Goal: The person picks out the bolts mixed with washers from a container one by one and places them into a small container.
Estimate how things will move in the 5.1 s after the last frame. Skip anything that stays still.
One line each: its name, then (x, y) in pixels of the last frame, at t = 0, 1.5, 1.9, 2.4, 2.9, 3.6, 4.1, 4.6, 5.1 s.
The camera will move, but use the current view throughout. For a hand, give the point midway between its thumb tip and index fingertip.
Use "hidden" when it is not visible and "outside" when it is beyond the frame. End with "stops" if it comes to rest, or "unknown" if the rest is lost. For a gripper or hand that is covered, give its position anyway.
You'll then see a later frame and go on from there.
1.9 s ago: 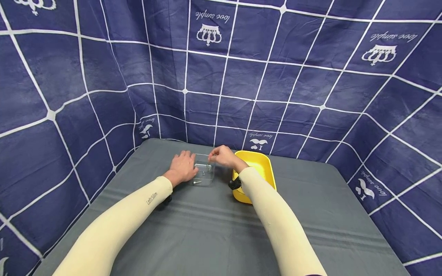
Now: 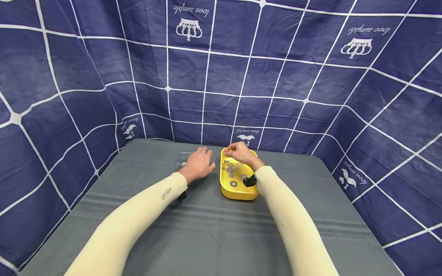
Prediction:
left hand: (209, 158) (223, 162) stops
right hand: (222, 154) (239, 157) (234, 158) (229, 159) (227, 163) stops

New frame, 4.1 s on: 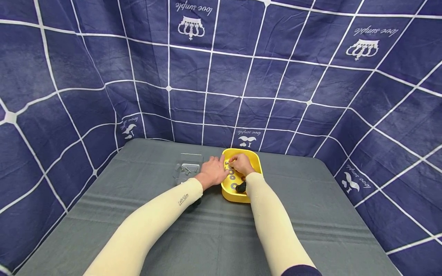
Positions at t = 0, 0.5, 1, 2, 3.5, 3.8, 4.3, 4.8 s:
small silver bolt: (227, 163) (229, 163) (230, 163) (232, 160) (220, 151) (216, 151) (209, 153) (202, 154)
left hand: (223, 165) (223, 165) (223, 165) (223, 164) (209, 157) (204, 157) (195, 158) (187, 160)
right hand: (227, 166) (228, 166) (228, 166) (232, 162) (220, 153) (216, 153) (209, 154) (202, 155)

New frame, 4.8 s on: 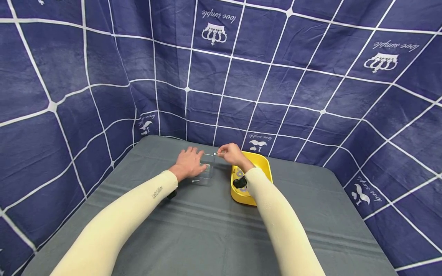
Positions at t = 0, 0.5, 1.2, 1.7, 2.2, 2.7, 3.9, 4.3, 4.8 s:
small silver bolt: (216, 154) (211, 155) (204, 157) hidden hidden hidden hidden hidden hidden
left hand: (201, 159) (195, 160) (191, 161) (191, 161) (194, 160) (201, 160) (215, 159) (222, 160) (228, 161)
right hand: (215, 156) (210, 157) (204, 158) (203, 159) (207, 157) (213, 157) (230, 158) (234, 159) (239, 160)

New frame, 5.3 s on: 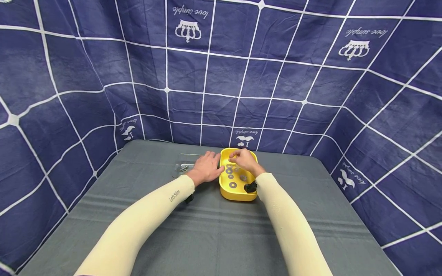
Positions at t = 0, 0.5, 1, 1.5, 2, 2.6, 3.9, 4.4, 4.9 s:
right hand: (227, 160) (228, 161) (227, 164) (223, 167) (222, 168) (221, 169) (224, 169) (227, 168) (229, 163)

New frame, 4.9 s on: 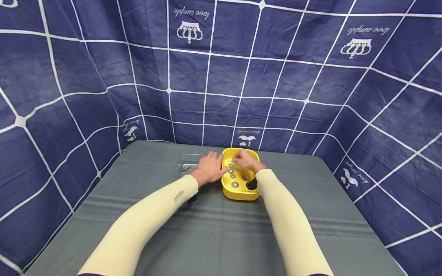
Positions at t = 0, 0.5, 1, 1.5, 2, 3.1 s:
small silver bolt: (231, 161) (229, 155) (220, 148) (213, 147) (204, 149) (193, 155)
left hand: (221, 163) (214, 159) (204, 157) (194, 156) (188, 156) (178, 160)
right hand: (231, 163) (228, 157) (220, 150) (213, 148) (204, 149) (193, 156)

